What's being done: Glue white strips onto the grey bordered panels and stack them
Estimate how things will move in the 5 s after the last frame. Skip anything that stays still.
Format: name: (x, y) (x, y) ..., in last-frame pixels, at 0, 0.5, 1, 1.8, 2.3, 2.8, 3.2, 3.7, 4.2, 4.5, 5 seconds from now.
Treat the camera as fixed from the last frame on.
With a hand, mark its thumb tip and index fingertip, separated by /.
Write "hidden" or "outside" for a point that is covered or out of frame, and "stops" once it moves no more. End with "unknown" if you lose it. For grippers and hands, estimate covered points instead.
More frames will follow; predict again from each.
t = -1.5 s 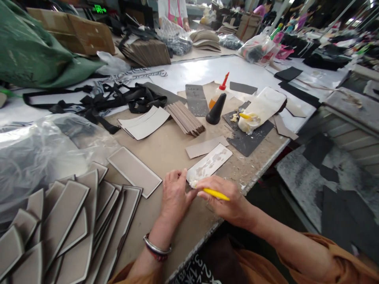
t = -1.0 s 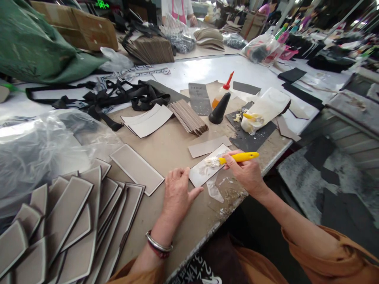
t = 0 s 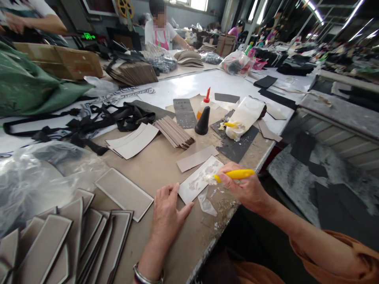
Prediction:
yellow-handled glue brush: (232, 175) (205, 155) (204, 156) (211, 180) (209, 181) (208, 182) (208, 182) (206, 183) (205, 183) (211, 171) (227, 161)
white dark-edged panel: (200, 179) (200, 182) (200, 182) (195, 187) (194, 186) (194, 187) (194, 187) (194, 187) (193, 186) (197, 184) (201, 182)
grey-beige rectangular strip: (197, 159) (195, 160) (195, 159) (195, 185) (194, 185) (194, 186) (194, 186) (194, 186) (193, 187) (197, 184) (201, 182)
left hand: (188, 202)/(178, 184) (184, 203)/(178, 184) (184, 204)/(178, 183) (186, 205)/(176, 184) (186, 204)/(176, 184) (186, 203)/(177, 187) (186, 202)/(179, 188) (186, 203)/(178, 188) (187, 204)/(181, 192) stops
right hand: (222, 174)/(220, 177) (206, 163)/(198, 152) (207, 161)/(205, 154) (212, 183)/(206, 175) (210, 183)/(206, 177) (211, 183)/(207, 177) (211, 184)/(207, 176) (210, 185)/(207, 177) (210, 184)/(208, 177) (213, 176)/(208, 166) (223, 170)/(219, 162)

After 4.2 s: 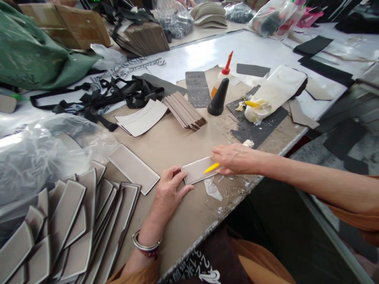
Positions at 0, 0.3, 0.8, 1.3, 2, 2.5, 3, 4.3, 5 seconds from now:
yellow-handled glue brush: (214, 167) (222, 156) (243, 146) (238, 158) (236, 161) (233, 162) (242, 147) (243, 140) (209, 152)
white dark-edged panel: (200, 170) (205, 168) (209, 166) (207, 167) (208, 167) (208, 165) (210, 164) (217, 161) (180, 163)
grey-beige rectangular strip: (200, 170) (205, 168) (209, 166) (207, 167) (208, 167) (208, 165) (210, 164) (217, 161) (180, 163)
left hand: (192, 185)/(188, 173) (190, 185)/(188, 174) (190, 184)/(187, 174) (191, 184)/(188, 174) (192, 184)/(189, 174) (219, 187)/(208, 166) (221, 188)/(213, 164) (203, 179)/(197, 162) (183, 154)/(187, 153)
right hand: (219, 169)/(217, 162) (224, 161)/(219, 150) (236, 156)/(232, 147) (234, 163)/(226, 152) (235, 163)/(228, 154) (235, 166)/(229, 155) (237, 155)/(236, 154) (233, 151)/(239, 149) (194, 163)/(204, 169)

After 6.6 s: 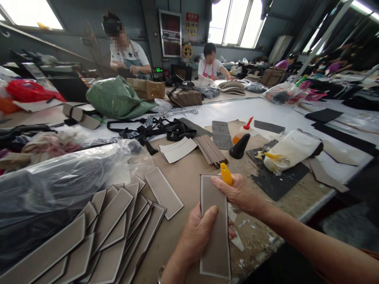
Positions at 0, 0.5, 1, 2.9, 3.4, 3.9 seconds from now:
yellow-handled glue brush: (227, 175) (217, 174) (206, 191) (226, 192) (226, 197) (226, 203)
white dark-edged panel: (215, 226) (207, 218) (185, 183) (205, 186) (209, 191) (213, 197)
grey-beige rectangular strip: (215, 226) (207, 218) (185, 183) hidden hidden (213, 197)
left hand: (216, 205)/(219, 209) (211, 201)/(213, 208) (182, 171)/(190, 173) unknown
right hand: (212, 178)/(220, 190) (204, 175)/(213, 184) (195, 195)/(207, 208) (235, 201)/(237, 200) unknown

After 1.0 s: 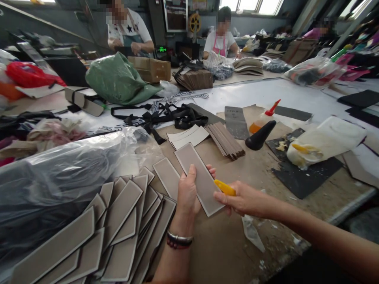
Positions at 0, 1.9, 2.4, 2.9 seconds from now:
yellow-handled glue brush: (226, 189) (245, 188) (245, 194) (245, 199)
white dark-edged panel: (200, 178) (221, 180) (225, 186) (229, 192)
grey-beige rectangular strip: (200, 178) hidden hidden (229, 192)
right hand: (214, 193)/(227, 208) (255, 198)/(259, 198) unknown

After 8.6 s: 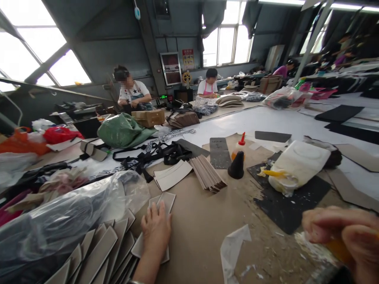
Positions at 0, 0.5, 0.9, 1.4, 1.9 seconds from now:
yellow-handled glue brush: hidden (332, 194) (314, 173) (289, 173) (301, 173)
white dark-edged panel: (155, 222) (150, 201) stops
grey-beige rectangular strip: (155, 222) (150, 201) stops
left hand: (164, 213)/(159, 203) (187, 213)/(186, 201) (211, 210)/(208, 202) stops

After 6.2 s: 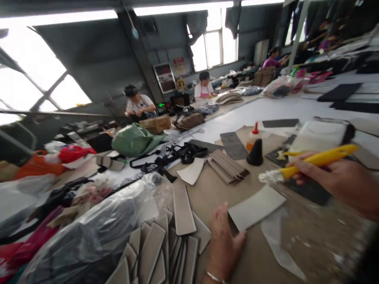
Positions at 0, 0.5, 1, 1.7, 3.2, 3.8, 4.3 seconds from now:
yellow-handled glue brush: (311, 162) (263, 208) (268, 205) (283, 193) (269, 223) (284, 200) (291, 202)
right hand: (292, 163)/(301, 172) (251, 205)/(255, 208) (256, 204)/(259, 206) (275, 193)/(272, 193) (259, 225)/(255, 223) (272, 198)/(274, 199) (281, 202)/(280, 203)

